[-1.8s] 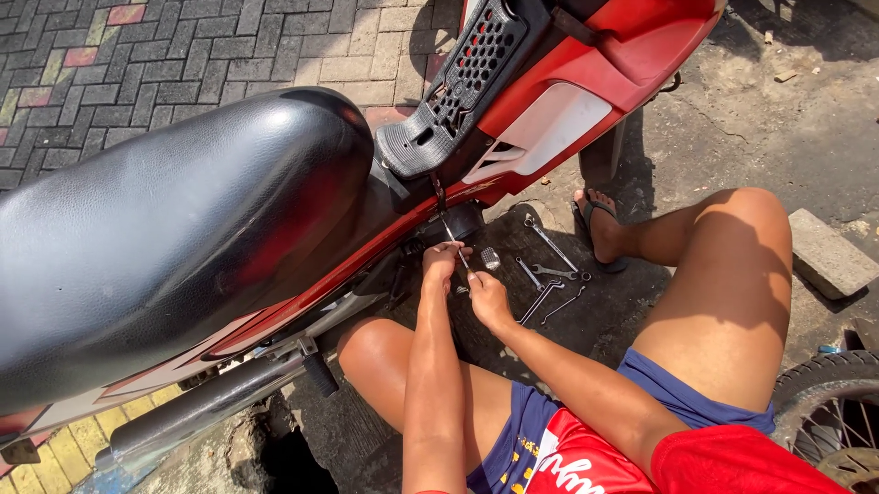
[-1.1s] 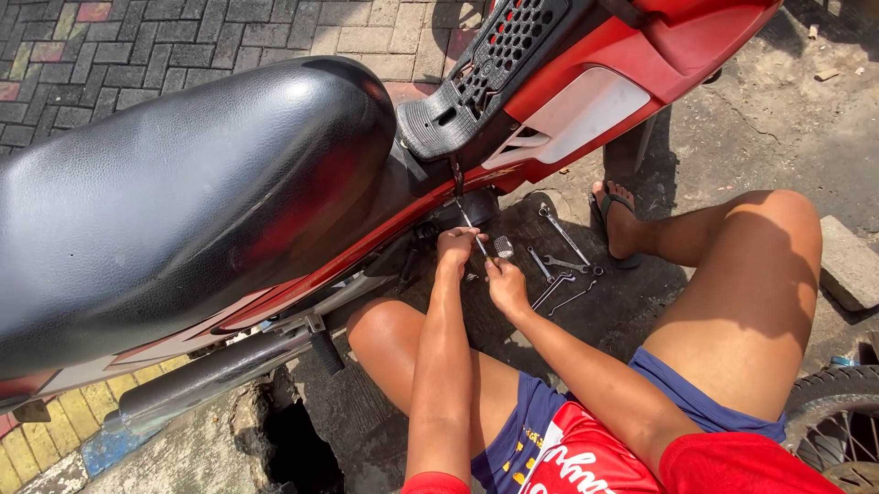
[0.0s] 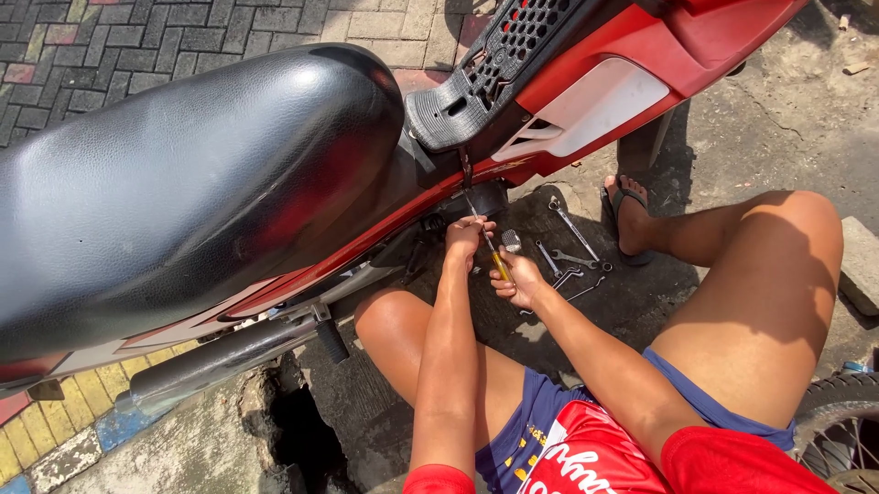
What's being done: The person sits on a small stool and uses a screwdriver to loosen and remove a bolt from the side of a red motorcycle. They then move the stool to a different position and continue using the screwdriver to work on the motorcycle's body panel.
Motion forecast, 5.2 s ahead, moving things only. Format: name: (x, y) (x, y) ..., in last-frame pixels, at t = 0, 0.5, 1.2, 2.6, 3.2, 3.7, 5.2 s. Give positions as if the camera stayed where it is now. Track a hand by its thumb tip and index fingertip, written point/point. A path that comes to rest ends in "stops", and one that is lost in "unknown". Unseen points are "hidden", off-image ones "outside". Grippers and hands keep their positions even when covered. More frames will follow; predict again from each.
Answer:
yellow-handled screwdriver: (494, 254) (495, 252) (494, 245) (594, 291) (590, 293) (587, 289) (576, 280)
left hand: (481, 220)/(486, 218) (485, 220)/(487, 217) (482, 219)/(483, 216) (512, 236)/(514, 229) (520, 238)/(518, 228) (547, 115)/(505, 56) (553, 125)/(540, 86)
right hand: (501, 247)/(496, 265) (498, 248)/(495, 261) (497, 250)/(492, 255) (593, 303)/(603, 296) (595, 307)/(604, 300) (591, 308)/(602, 299) (577, 297)/(588, 281)

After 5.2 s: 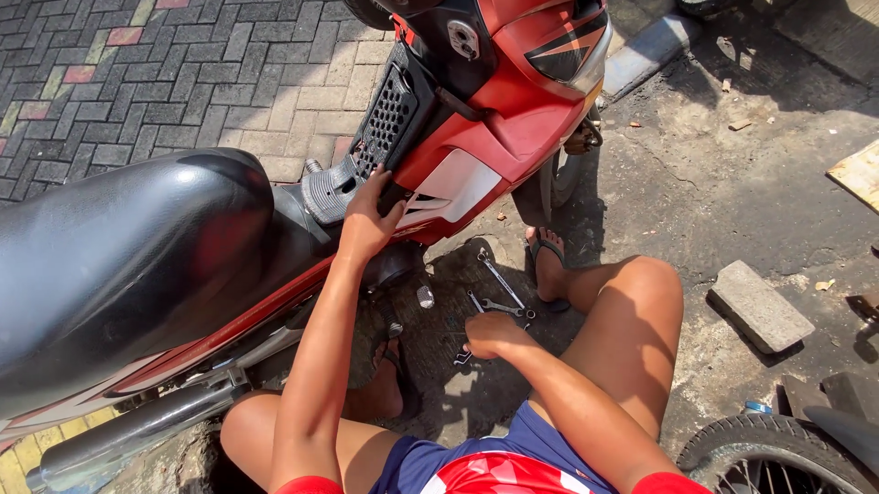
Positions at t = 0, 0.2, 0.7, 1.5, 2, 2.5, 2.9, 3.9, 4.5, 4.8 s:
yellow-handled screwdriver: (464, 332) (475, 333) (456, 353) (449, 359) (451, 366) (451, 369) (445, 359) (438, 352) stops
left hand: (402, 203)/(390, 171) (416, 298)/(418, 274) (427, 366)/(427, 345) (457, 369)/(450, 364) (453, 379)/(448, 375) (455, 380)/(449, 378) (449, 363)/(446, 366) (440, 359)/(439, 358) (440, 358)/(439, 354) (445, 358)/(442, 351)
right hand: (463, 349)/(477, 332) (473, 342)/(489, 333) (462, 365)/(475, 357) (454, 367)/(464, 359) (455, 377)/(462, 360) (457, 381)/(465, 362) (454, 368)/(465, 352) (460, 355)/(464, 339) stops

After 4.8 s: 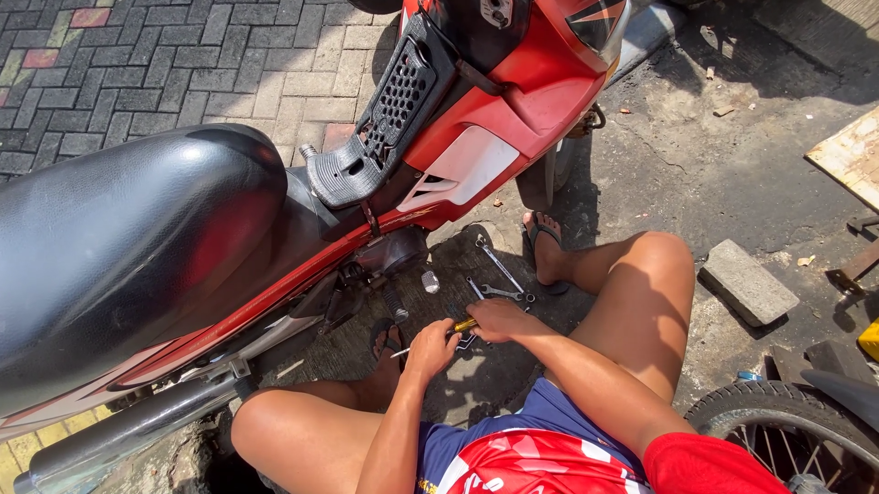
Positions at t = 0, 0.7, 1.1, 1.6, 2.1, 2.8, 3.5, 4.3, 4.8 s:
yellow-handled screwdriver: (450, 331) (451, 331) (452, 331) (443, 324) (436, 340) (435, 351) stops
left hand: (458, 337)/(453, 331) (461, 335)/(455, 332) (457, 330)/(453, 335) (445, 323)/(441, 334) (445, 342)/(439, 340) (441, 351)/(440, 353) stops
right hand: (472, 333)/(475, 319) (472, 333)/(475, 319) (472, 335)/(478, 320) (488, 295)/(494, 283) (494, 300)/(499, 294) (488, 334)/(493, 335) (466, 337)/(462, 331) (450, 320)/(452, 322) (443, 324)/(448, 327)

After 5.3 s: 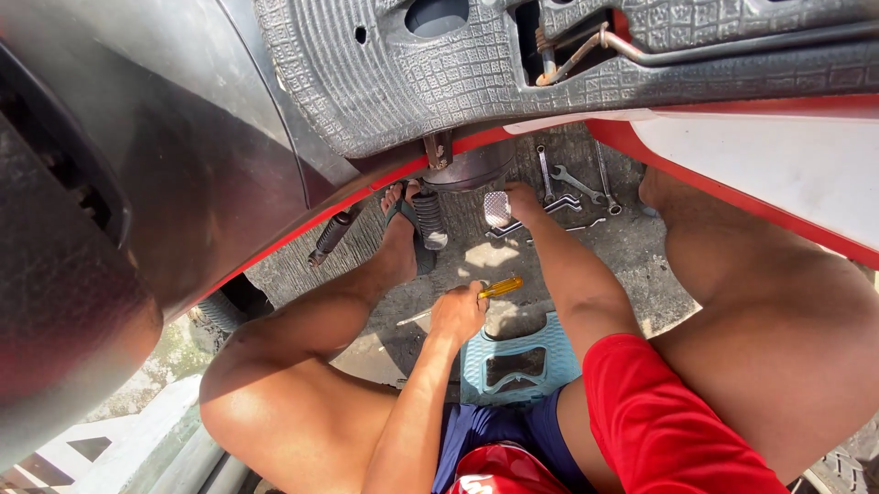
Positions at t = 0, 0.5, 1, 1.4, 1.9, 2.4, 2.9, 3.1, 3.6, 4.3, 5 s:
yellow-handled screwdriver: (474, 296) (479, 297) (475, 299) (468, 301) (427, 301) (433, 311) (498, 344) (488, 347) (482, 351) (489, 345) (485, 373)
small silver wrench: (544, 173) (544, 173) (540, 176) (545, 179) (486, 263) (450, 323) hidden hidden hidden hidden hidden
left hand: (483, 302)/(479, 297) (485, 304)/(484, 298) (487, 307)/(481, 301) (480, 309)/(471, 299) (444, 290)/(450, 290) (454, 307)/(457, 304) (511, 331)/(531, 350) (508, 337)/(508, 359) (498, 346)/(504, 355) (489, 338)/(507, 349) (496, 364)/(502, 380)
right hand: (502, 184)/(496, 192) (542, 191)/(553, 194) (538, 193)/(551, 197) (533, 188)/(539, 201) (480, 257)/(479, 257) (464, 389)/(476, 370) (502, 471)/(495, 433) (490, 460)/(481, 425) (500, 443)/(486, 419) (519, 430)/(508, 408) (523, 441)/(512, 418)

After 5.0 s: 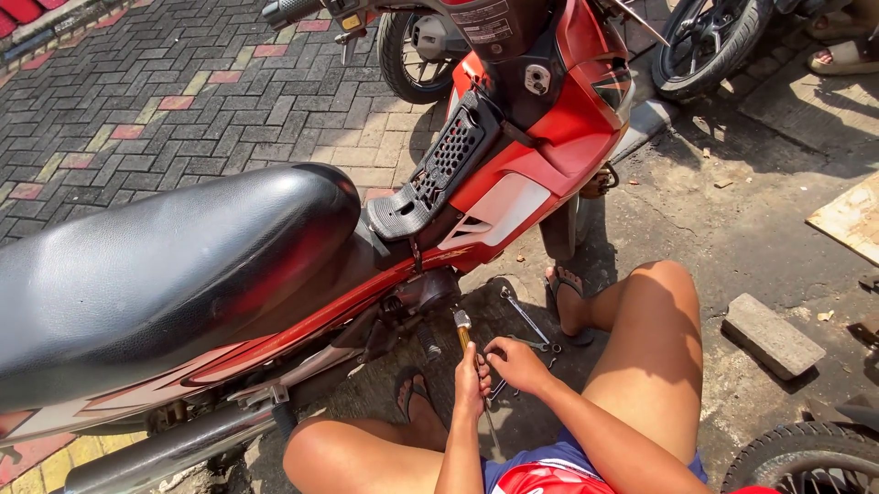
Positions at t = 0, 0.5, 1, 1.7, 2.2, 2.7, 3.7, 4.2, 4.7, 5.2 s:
yellow-handled screwdriver: (470, 357) (469, 357) (466, 364) (410, 204) (293, 156) (280, 183) (277, 203) (275, 172) (281, 164) (274, 201)
left hand: (472, 344)/(482, 362) (469, 342)/(479, 365) (478, 344)/(480, 366) (428, 192)/(429, 204) (291, 167)/(286, 129) (307, 182)/(298, 190) (305, 202)/(293, 209) (313, 163)/(299, 178) (306, 162)/(314, 160) (279, 191)/(286, 181)
right hand: (492, 355)/(485, 355) (489, 361)/(481, 361) (492, 359)/(484, 353) (425, 200)/(420, 201) (352, 224)/(354, 226) (321, 165)/(336, 147) (321, 146)/(330, 130) (349, 265)/(369, 246) outside outside

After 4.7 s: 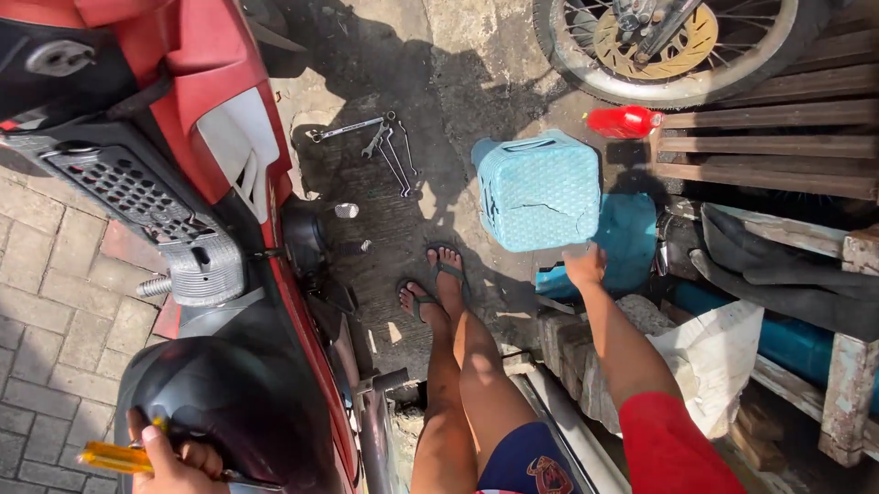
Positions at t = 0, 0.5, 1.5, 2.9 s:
yellow-handled screwdriver: (144, 464) (165, 432) (163, 444) outside
light blue plastic stool: (538, 192) (527, 193) (444, 345) outside
left hand: (147, 433)/(132, 413) (151, 430)/(128, 417) (167, 431)/(180, 417) outside
right hand: (564, 252)/(587, 245) (552, 200)/(587, 199) (494, 426)/(502, 370) outside

